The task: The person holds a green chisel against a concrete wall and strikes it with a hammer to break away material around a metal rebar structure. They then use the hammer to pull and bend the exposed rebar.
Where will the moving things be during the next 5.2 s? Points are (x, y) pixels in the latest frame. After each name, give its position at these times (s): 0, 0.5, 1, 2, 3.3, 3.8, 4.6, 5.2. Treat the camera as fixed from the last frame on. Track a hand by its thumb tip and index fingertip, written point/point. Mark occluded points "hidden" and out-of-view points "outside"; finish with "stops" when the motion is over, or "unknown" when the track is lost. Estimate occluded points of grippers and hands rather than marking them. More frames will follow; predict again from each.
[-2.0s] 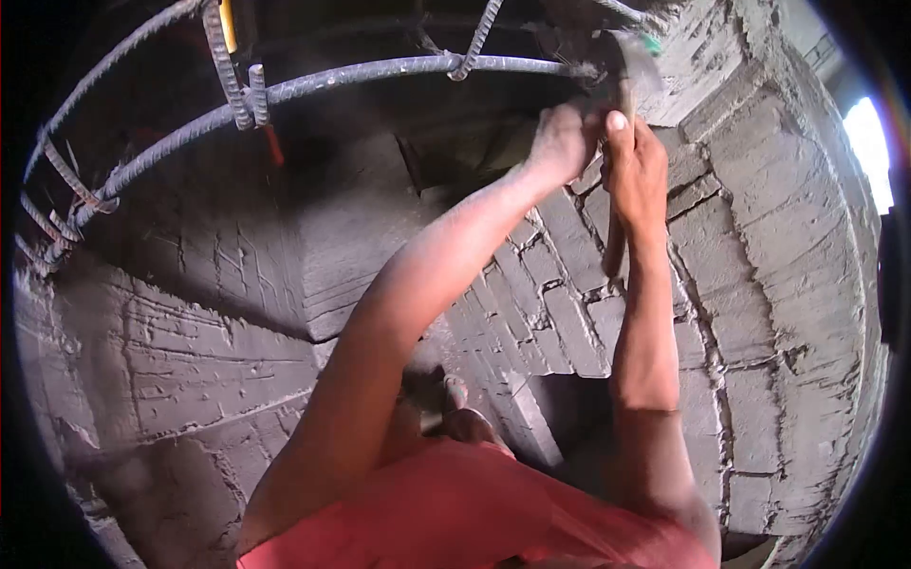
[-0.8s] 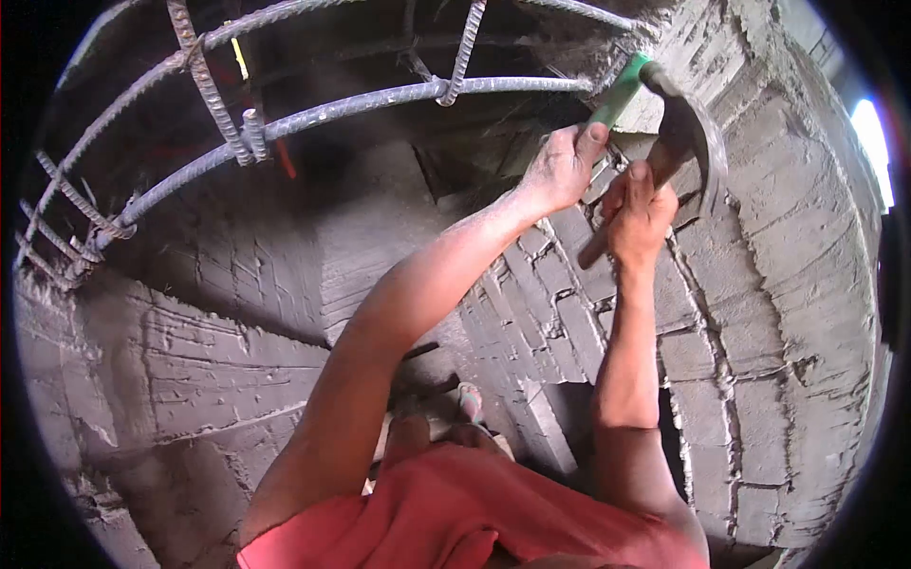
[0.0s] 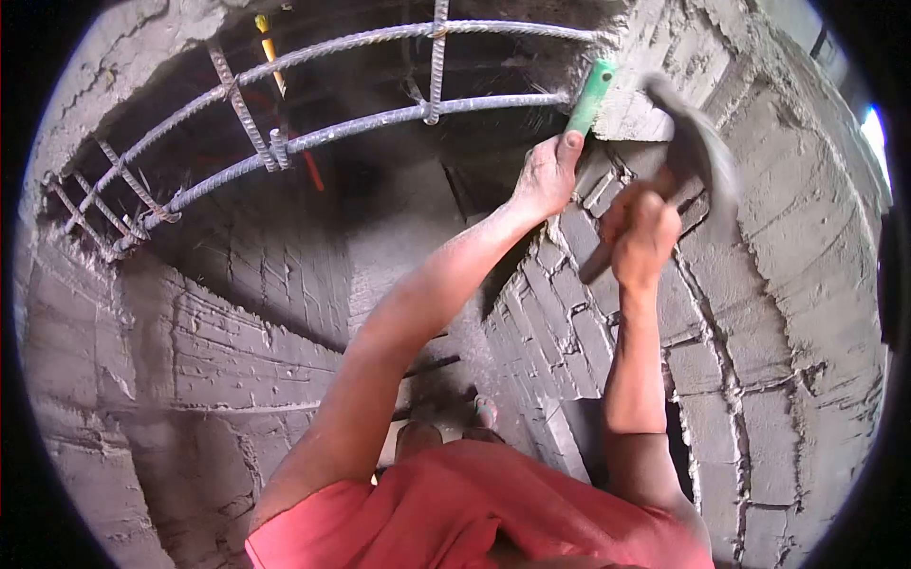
claw hammer with wooden handle: (665, 182) (695, 221) (620, 266) (597, 367) (580, 327) (592, 147) (529, 289) (518, 275)
green-handled chisel: (588, 100) (581, 102) (537, 132) (416, 366) (353, 365) (433, 234) (463, 96) (499, 91)
left hand: (577, 125)/(568, 157) (578, 129)/(557, 152) (534, 160)/(512, 176) (445, 374)/(430, 374) (359, 380)/(355, 386) (416, 264)/(407, 254) (457, 130)/(452, 123) (481, 117)/(468, 105)
right hand: (649, 187)/(630, 206) (686, 219)/(651, 220) (589, 268)/(584, 264) (584, 382)/(591, 387) (567, 351)/(553, 342) (585, 159)/(592, 163) (522, 304)/(515, 308) (509, 286)/(498, 283)

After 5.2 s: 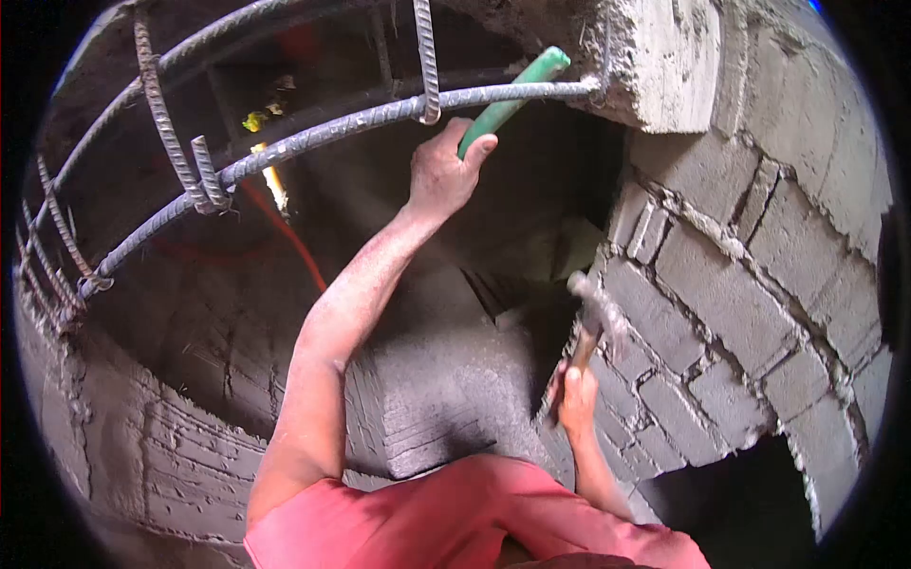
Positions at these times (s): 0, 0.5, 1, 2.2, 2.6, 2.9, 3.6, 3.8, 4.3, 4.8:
claw hammer with wooden handle: (584, 351) (643, 303) (654, 221) (612, 149) (593, 145) (692, 340) (723, 272) (606, 125) (649, 140) (675, 149)
green-handled chisel: (510, 101) (522, 89) (523, 86) (506, 84) (509, 83) (514, 98) (530, 74) stops
left hand: (496, 137)/(476, 131) (502, 133)/(483, 128) (508, 135)/(484, 135) (495, 129)/(474, 138) (494, 126)/(471, 138) (496, 134)/(469, 140) (522, 119)/(515, 119) (522, 122)/(515, 126) stops
right hand: (577, 367)/(559, 369) (616, 330)/(591, 288) (646, 253)/(603, 233) (595, 163)/(568, 178) (593, 171)/(572, 176) (683, 373)/(664, 280) (695, 279)/(677, 209) (587, 146)/(582, 159) (613, 140)/(608, 164) (649, 146)/(633, 166)

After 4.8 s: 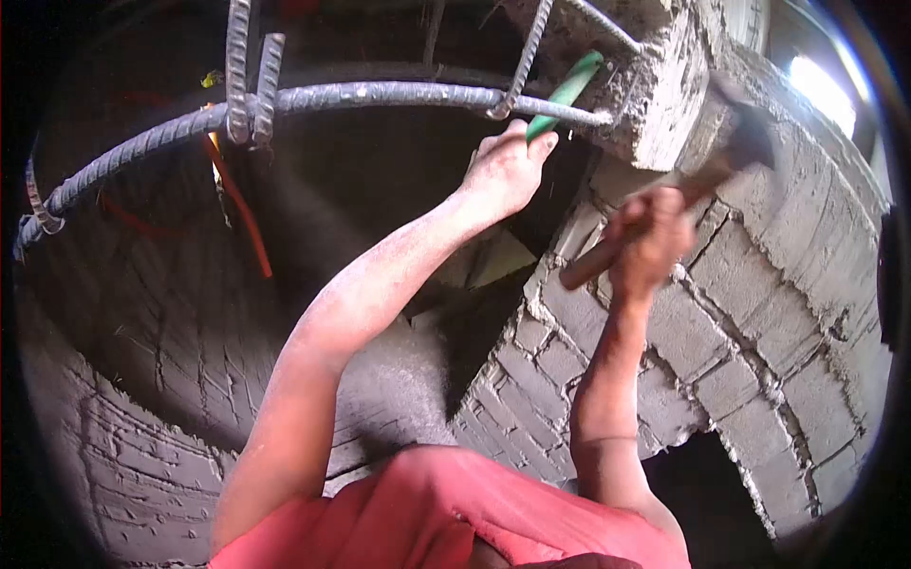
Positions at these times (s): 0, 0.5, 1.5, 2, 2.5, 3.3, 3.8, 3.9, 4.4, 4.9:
claw hammer with wooden handle: (683, 192) (690, 212) (750, 299) (681, 286) (663, 305) (693, 287) (690, 272) (689, 274) (686, 249) (659, 205)
green-handled chisel: (564, 94) (562, 92) (557, 95) (504, 107) (558, 128) (563, 119) (539, 119) (549, 138) (565, 129) (563, 129)
left hand: (548, 134)/(527, 140) (551, 130)/(533, 132) (544, 129)/(525, 132) (495, 136)/(471, 153) (543, 157)/(517, 161) (548, 149)/(528, 162) (528, 151)/(509, 163) (537, 167)/(514, 173) (558, 164)/(537, 173) (553, 163)/(532, 173)
right hand: (666, 186)/(646, 197) (681, 197)/(648, 196) (745, 300)/(720, 242) (663, 276)/(637, 258) (648, 306)/(623, 289) (666, 279)/(647, 239) (681, 278)/(650, 237) (679, 285)/(649, 246) (664, 254)/(640, 213) (661, 229)/(633, 214)

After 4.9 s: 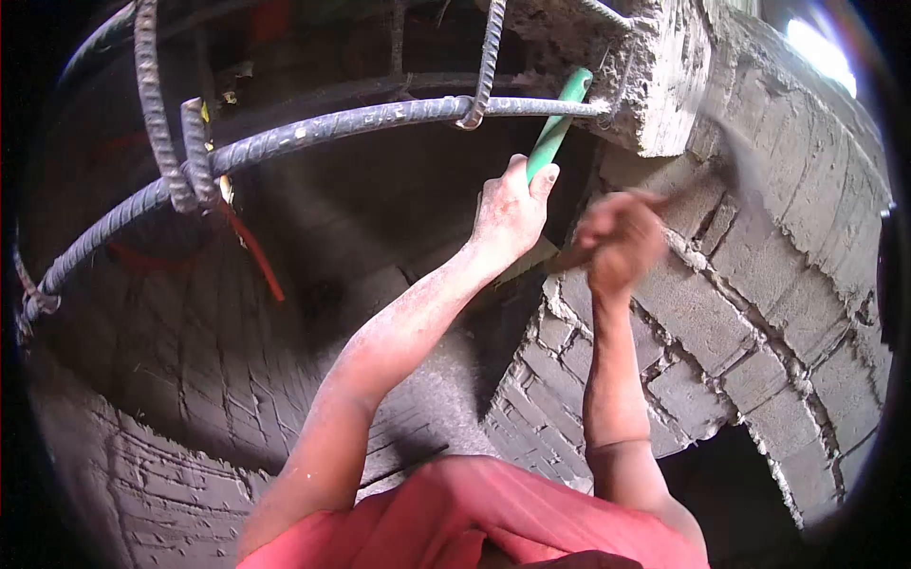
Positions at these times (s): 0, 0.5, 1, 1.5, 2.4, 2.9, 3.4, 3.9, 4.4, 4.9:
claw hammer with wooden handle: (669, 202) (705, 324) (694, 287) (618, 161) (620, 149) (714, 305) (680, 223) (696, 201) (751, 193) (827, 239)
green-handled chisel: (557, 124) (539, 126) (559, 102) (556, 89) (533, 93) (548, 107) (574, 75) (572, 64) (567, 65) (562, 69)
left hand: (549, 163)/(529, 176) (533, 165)/(511, 172) (542, 138)/(530, 143) (546, 134)/(540, 134) (534, 129)/(519, 143) (531, 147)/(515, 156) (527, 124)/(529, 125) (531, 136)/(531, 119) (537, 123)/(524, 126) (538, 123)/(525, 129)
right hand: (672, 231)/(640, 214) (694, 343)/(668, 284) (690, 293)/(659, 266) (624, 176)/(609, 191) (622, 158)/(594, 183) (720, 331)/(676, 281) (685, 241)/(645, 211) (694, 206)/(663, 191) (754, 188)/(704, 182) (833, 240)/(779, 195)

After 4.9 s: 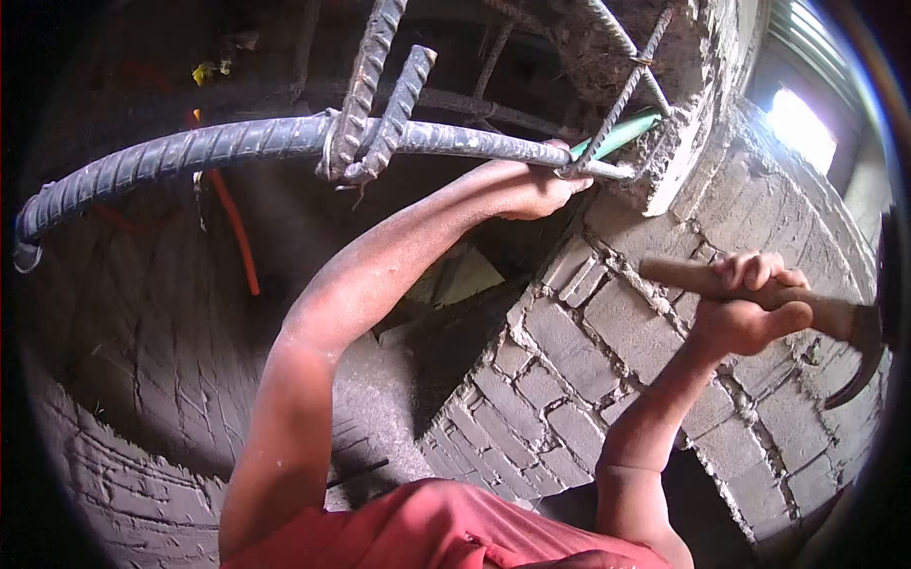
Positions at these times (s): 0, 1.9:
claw hammer with wooden handle: (790, 300) (671, 258)
right hand: (794, 301)/(763, 271) (657, 267)/(646, 280)

